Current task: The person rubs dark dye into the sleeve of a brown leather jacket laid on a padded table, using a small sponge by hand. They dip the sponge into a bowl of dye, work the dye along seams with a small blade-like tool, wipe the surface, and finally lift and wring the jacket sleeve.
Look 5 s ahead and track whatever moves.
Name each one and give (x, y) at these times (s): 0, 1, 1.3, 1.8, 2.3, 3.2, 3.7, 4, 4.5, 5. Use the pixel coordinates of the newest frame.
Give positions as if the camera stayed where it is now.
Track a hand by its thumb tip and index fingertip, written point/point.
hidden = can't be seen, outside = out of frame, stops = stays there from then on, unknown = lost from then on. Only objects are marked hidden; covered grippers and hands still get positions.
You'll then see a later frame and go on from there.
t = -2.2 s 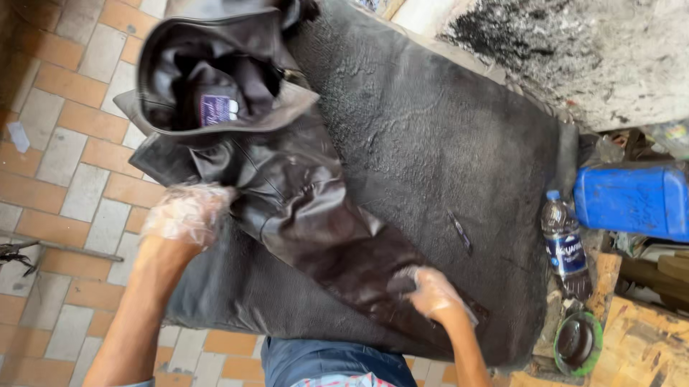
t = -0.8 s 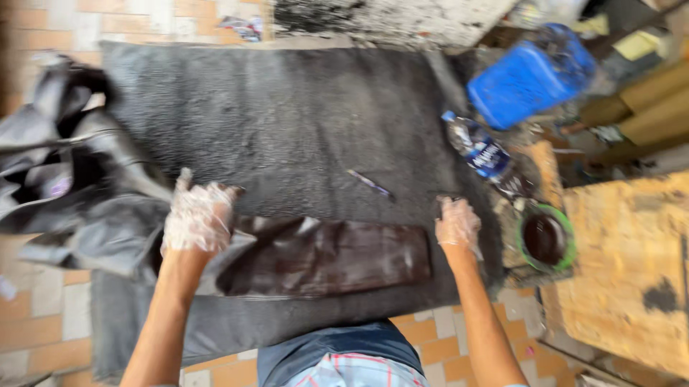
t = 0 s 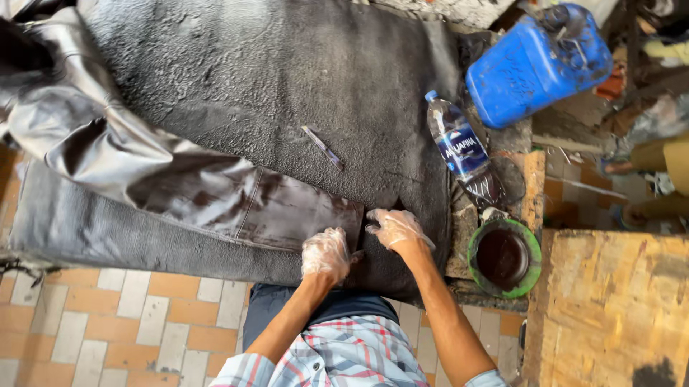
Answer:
brown leather jacket: (135, 161) (142, 166) (155, 176) (147, 177) (167, 170) (163, 180) (140, 171) (150, 175) (148, 178) (138, 174)
left hand: (359, 253)/(337, 240) (281, 256)/(277, 246) (303, 278)/(304, 254) (282, 253)/(281, 248) (286, 250)/(285, 240) (272, 248)/(282, 254) (221, 253)/(239, 259) (304, 258)/(306, 283) (281, 284)/(296, 272) (314, 279)/(317, 281)
right hand: (371, 226)/(371, 204) (335, 248)/(330, 238) (333, 223)/(328, 218) (322, 262)/(314, 252) (334, 224)/(322, 223) (318, 225)/(309, 232) (300, 245)/(293, 256) (328, 205)/(322, 213) (342, 202)/(335, 209) (356, 203)/(337, 218)

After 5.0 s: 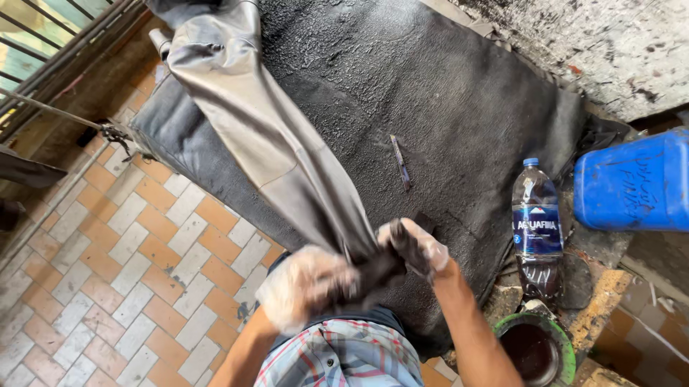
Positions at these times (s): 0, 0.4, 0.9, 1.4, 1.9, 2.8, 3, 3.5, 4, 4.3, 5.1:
brown leather jacket: (253, 118) (258, 145) (252, 137) (243, 120) (244, 111) (260, 124) (258, 124) (238, 92) (236, 88) (227, 76) (228, 72)
small dark sponge: (424, 224) (424, 224) (424, 224) (424, 224) (425, 246) (380, 234) (387, 248) (400, 248) (373, 221) (385, 206) (339, 192)
left hand: (346, 276)/(346, 279) (346, 265)/(347, 276) (322, 281)/(334, 279) (322, 257)/(329, 247) (357, 234)/(364, 206) (378, 234)/(393, 213) (367, 199)/(393, 207) (351, 126)/(406, 151) (335, 120)/(398, 143) (317, 119)/(377, 143) (306, 114)/(358, 139)
right hand: (413, 229)/(388, 233) (408, 227)/(390, 240) (398, 241)/(380, 254) (441, 230)/(449, 222) (430, 252)/(445, 245) (379, 248)/(397, 239) (377, 262)/(402, 254) (396, 259)/(424, 247) (358, 228)/(388, 206) (363, 218)/(390, 205) (348, 218)/(346, 182)

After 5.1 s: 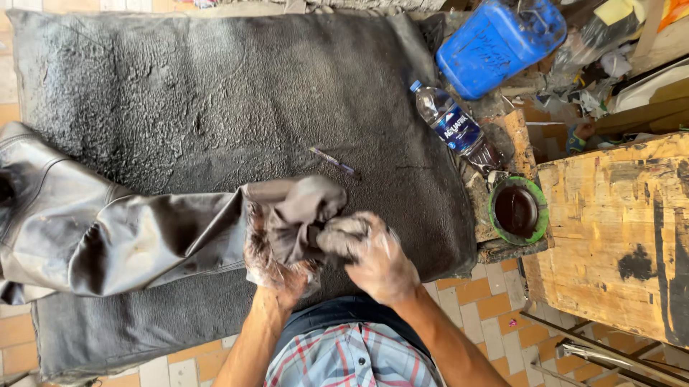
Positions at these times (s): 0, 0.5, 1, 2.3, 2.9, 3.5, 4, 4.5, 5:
brown leather jacket: (135, 236) (133, 230) (157, 229) (181, 232) (173, 237) (147, 235) (127, 232) (129, 238) (119, 240)
small dark sponge: (336, 239) (387, 199) (383, 235) (387, 220) (374, 230) (356, 237) (350, 237) (328, 228) (326, 270)
left hand: (244, 203)/(308, 184) (264, 230)/(303, 222) (308, 261)/(327, 258) (360, 237)/(372, 218) (338, 240)/(347, 210) (251, 216)/(305, 193) (234, 235)/(288, 217) (239, 249)/(284, 236) (242, 258)/(282, 249)
right hand: (358, 249)/(337, 227) (381, 213)/(382, 196) (381, 237)/(365, 235) (393, 235)/(397, 212) (383, 249)/(381, 237) (370, 247)/(361, 225) (350, 250)/(334, 238) (332, 246)/(324, 240) (336, 277)/(323, 257)

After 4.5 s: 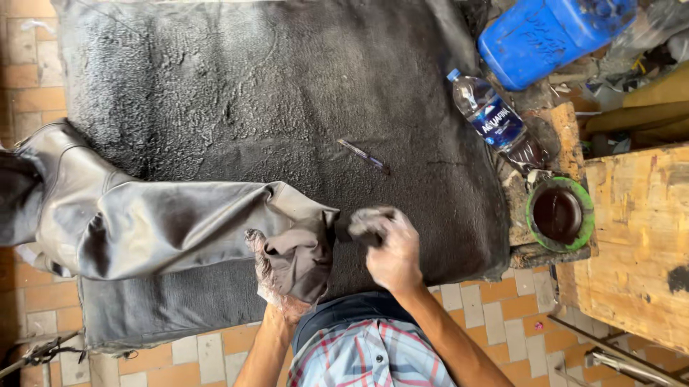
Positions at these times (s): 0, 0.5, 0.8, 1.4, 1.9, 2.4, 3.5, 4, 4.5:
brown leather jacket: (162, 226) (153, 226) (144, 229) (140, 233) (156, 233) (158, 229) (148, 239) (128, 326) outside
small dark sponge: (355, 228) (351, 271) (356, 262) (360, 234) (378, 219) (380, 250) (436, 221) (435, 171) (435, 171)
left hand: (265, 240)/(309, 229) (268, 248)/(307, 240) (260, 254)/(299, 246) (305, 252)/(348, 243) (343, 243)/(364, 228) (330, 245)/(360, 222) (356, 239)/(336, 221) outside/(158, 362) outside
right hand: (359, 245)/(350, 240) (362, 278)/(349, 257) (367, 272)/(347, 253) (373, 244)/(351, 242) (380, 234)/(387, 211) (381, 255)/(382, 238) (420, 244)/(431, 211) (422, 212)/(426, 177) (365, 285)/(328, 246)

